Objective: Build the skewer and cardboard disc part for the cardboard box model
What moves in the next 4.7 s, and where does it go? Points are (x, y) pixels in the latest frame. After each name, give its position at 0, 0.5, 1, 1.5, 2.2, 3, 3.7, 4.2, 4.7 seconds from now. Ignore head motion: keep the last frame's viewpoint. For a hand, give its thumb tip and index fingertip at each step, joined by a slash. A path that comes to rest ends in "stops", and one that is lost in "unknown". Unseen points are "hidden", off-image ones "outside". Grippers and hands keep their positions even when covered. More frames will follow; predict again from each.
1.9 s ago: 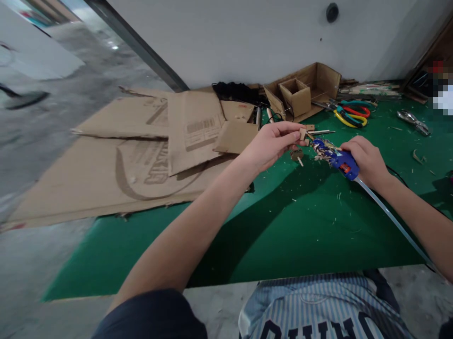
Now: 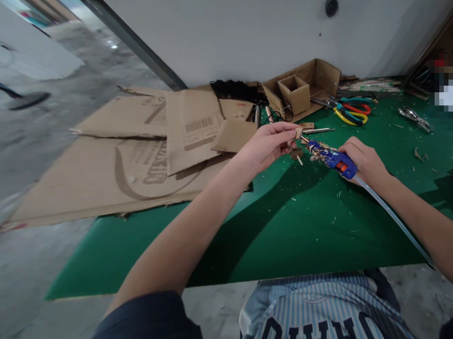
blue hot glue gun: (338, 160) (337, 161) (340, 158) (339, 159) (340, 158) (343, 146) (358, 129) (354, 134) (352, 135)
small cardboard square: (299, 132) (299, 132) (301, 136) (299, 136) (298, 137) (297, 129) (299, 107) (301, 123) (302, 124)
left hand: (300, 134)/(300, 131) (300, 135)/(300, 131) (301, 138)/(296, 132) (298, 138)/(294, 134) (297, 133)/(297, 134) (293, 126)/(295, 129) (296, 115)/(301, 115) (298, 122)/(300, 124) (298, 123)/(302, 125)
right hand: (339, 164)/(336, 159) (337, 165)/(337, 160) (339, 163)/(339, 157) (338, 165)/(340, 159) (337, 164)/(340, 159) (339, 155)/(338, 141) (349, 138)/(353, 136) (345, 142)/(349, 137) (343, 143)/(347, 137)

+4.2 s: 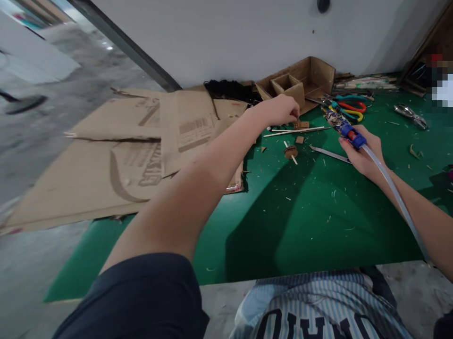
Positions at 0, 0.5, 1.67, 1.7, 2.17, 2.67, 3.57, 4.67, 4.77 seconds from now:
small cardboard square: (297, 122) (297, 123) (298, 123) (298, 123) hidden hidden (323, 140) stops
cardboard strip with a hole: (302, 124) (302, 124) (302, 124) (302, 124) (302, 124) (304, 122) (327, 141) stops
left hand: (293, 121)/(296, 123) (293, 122)/(298, 124) (295, 121)/(299, 124) (294, 121)/(298, 124) (295, 121)/(298, 123) (296, 117)/(298, 119) (316, 140)/(322, 141) stops
right hand: (339, 141)/(344, 135) (338, 142)/(342, 136) (336, 143)/(340, 136) (336, 143)/(340, 136) (337, 143)/(341, 136) (334, 146)/(339, 139) (328, 138)/(332, 133) (326, 141)/(334, 132) (326, 141)/(334, 132)

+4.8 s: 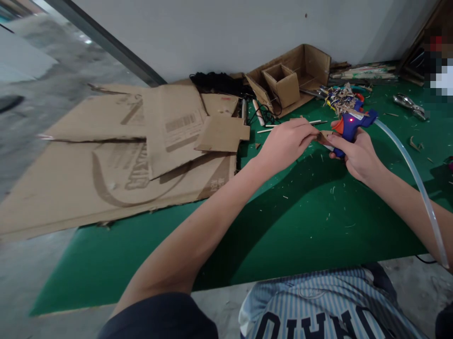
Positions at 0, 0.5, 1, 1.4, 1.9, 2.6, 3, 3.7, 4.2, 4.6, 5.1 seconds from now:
blue hot glue gun: (352, 121) (349, 123) (354, 119) (357, 119) (358, 119) (360, 119) (364, 121) (362, 123) (357, 125) (350, 127) (353, 125)
cardboard strip with a hole: (323, 137) (324, 137) (326, 134) (328, 131) (329, 131) (329, 132) (332, 127) (326, 128) (324, 130) (322, 134) (325, 134)
left hand: (313, 134)/(318, 137) (312, 138)/(319, 135) (309, 134)/(320, 124) (321, 139)/(320, 111) (315, 138)/(321, 136) (316, 140)/(321, 137) (321, 137)/(310, 135) (318, 135)/(313, 130) (314, 137)/(313, 131) (311, 139)/(310, 133) (315, 140)/(313, 132)
right hand: (323, 136)/(331, 126) (324, 134)/(333, 126) (329, 133)/(339, 124) (327, 132)/(335, 122) (328, 130)/(335, 121) (330, 130)/(337, 122) (330, 129)/(337, 121) (323, 136)/(330, 125) (321, 142)/(323, 129) (322, 142)/(320, 132) (325, 138)/(326, 129)

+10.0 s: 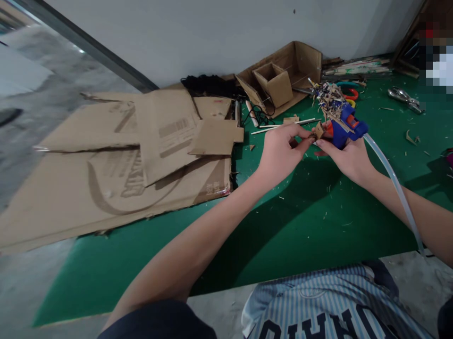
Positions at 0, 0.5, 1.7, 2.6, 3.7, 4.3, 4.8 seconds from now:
blue hot glue gun: (345, 122) (349, 119) (328, 138) (324, 141) (330, 135) stops
small cardboard square: (314, 136) (316, 133) (294, 117) (290, 110) hidden hidden (284, 118)
cardboard strip with a hole: (319, 130) (322, 124) (293, 104) (285, 98) (289, 123) stops
left hand: (308, 139)/(310, 143) (309, 140)/(312, 141) (290, 119)/(290, 125) (284, 114)/(284, 119) (281, 125)/(284, 127) (283, 130)/(284, 136) (273, 120)/(279, 122)
right hand: (312, 142)/(314, 132) (317, 133)/(315, 124) (317, 146)/(326, 143) (320, 151)/(328, 146) (317, 145)/(327, 150) (316, 146)/(327, 150) (319, 143)/(325, 142)

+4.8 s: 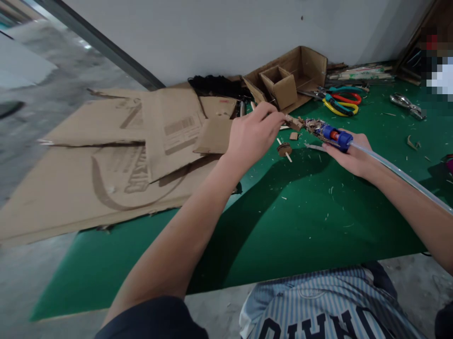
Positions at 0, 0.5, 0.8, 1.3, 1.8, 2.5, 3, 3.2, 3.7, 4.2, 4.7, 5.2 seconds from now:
blue hot glue gun: (333, 137) (354, 116) (355, 115) (358, 116) (357, 118) (359, 119) (371, 114) (377, 108) (372, 111) (367, 114) (363, 116) (360, 116)
small cardboard square: (289, 120) (311, 131) (318, 137) (321, 134) (320, 135) (321, 134) (311, 124) (301, 110) (304, 111) (306, 112) stops
cardboard strip with a hole: (295, 123) (316, 124) (323, 128) (326, 125) (325, 126) (327, 127) (317, 116) (306, 104) (313, 113) stops
left hand: (278, 122)/(284, 123) (302, 133)/(303, 136) (313, 140)/(313, 143) (315, 136)/(316, 142) (314, 137)/(316, 143) (309, 139)/(314, 140) (301, 127)/(304, 128) (293, 113)/(296, 112) (303, 111)/(307, 112) (305, 111)/(307, 112) (289, 120)/(293, 120) (295, 120)/(298, 120)
right hand: (322, 145)/(328, 145) (329, 128)/(331, 123) (321, 136)/(327, 123) (322, 133)/(330, 123) (321, 135)/(332, 125) (320, 137)/(331, 125) (337, 118)/(345, 116) (348, 110)/(352, 114) (345, 114)/(350, 116) (340, 116)/(346, 119) (338, 119)/(344, 120) (334, 122)/(341, 122)

